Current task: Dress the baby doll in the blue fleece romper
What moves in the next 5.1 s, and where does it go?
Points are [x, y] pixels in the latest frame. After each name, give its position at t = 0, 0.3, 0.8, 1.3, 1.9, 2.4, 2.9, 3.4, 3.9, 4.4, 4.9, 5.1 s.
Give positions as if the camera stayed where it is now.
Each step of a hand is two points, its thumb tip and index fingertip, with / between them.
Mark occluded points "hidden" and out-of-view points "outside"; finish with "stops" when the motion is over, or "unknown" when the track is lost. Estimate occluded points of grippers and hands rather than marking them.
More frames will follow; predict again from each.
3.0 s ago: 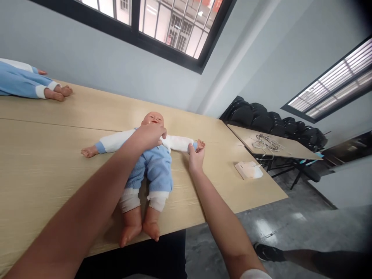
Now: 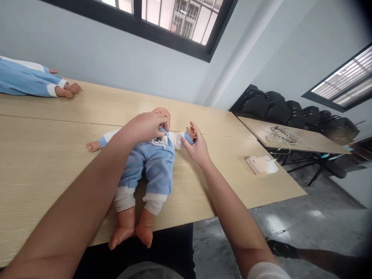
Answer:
baby doll: [149, 161] [150, 160] [149, 160] [150, 159] [153, 166] [152, 165] [153, 167] [153, 168] [154, 168] [156, 168] [155, 170] [150, 171]
blue fleece romper: [149, 161] [150, 160] [149, 160] [150, 159] [152, 164] [152, 163] [153, 164] [155, 168] [155, 168] [157, 169] [154, 170] [149, 166]
left hand: [161, 132]/[165, 131] [168, 128]/[170, 130] [166, 132]/[168, 134] [168, 140]/[175, 136] [175, 143]/[177, 140] [177, 142]/[176, 142] [173, 142]/[176, 143] [184, 151]/[182, 158] [181, 155]/[185, 161] [188, 164]/[191, 160] [181, 153]/[190, 153] [179, 133]/[183, 126]
right hand: [182, 138]/[190, 122] [172, 141]/[165, 133] [169, 144]/[168, 134] [177, 133]/[175, 137] [188, 141]/[189, 147] [182, 140]/[184, 146] [191, 143]/[189, 149] [185, 138]/[184, 141] [188, 130]/[188, 135] [190, 129]/[189, 135] [179, 135]/[178, 138] [181, 144]/[175, 143]

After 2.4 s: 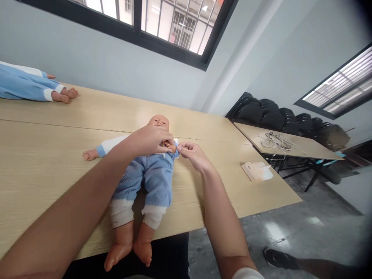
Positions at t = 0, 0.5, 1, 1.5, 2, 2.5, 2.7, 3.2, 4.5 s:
blue fleece romper: [146, 169] [146, 170] [149, 174] [149, 174] [151, 175] [148, 176] [143, 172] hidden hidden
left hand: [171, 148]/[171, 148] [167, 148]/[170, 148] [178, 158]/[176, 165] [175, 161]/[178, 167] [182, 170]/[185, 166] [175, 160]/[184, 159] [173, 140]/[177, 133] [173, 137]/[176, 132] unknown
right hand: [177, 146]/[179, 151] [185, 149]/[183, 155] [180, 143]/[179, 147] [183, 136]/[183, 141] [185, 134]/[184, 141] [174, 141]/[173, 144] [176, 150]/[171, 148] unknown

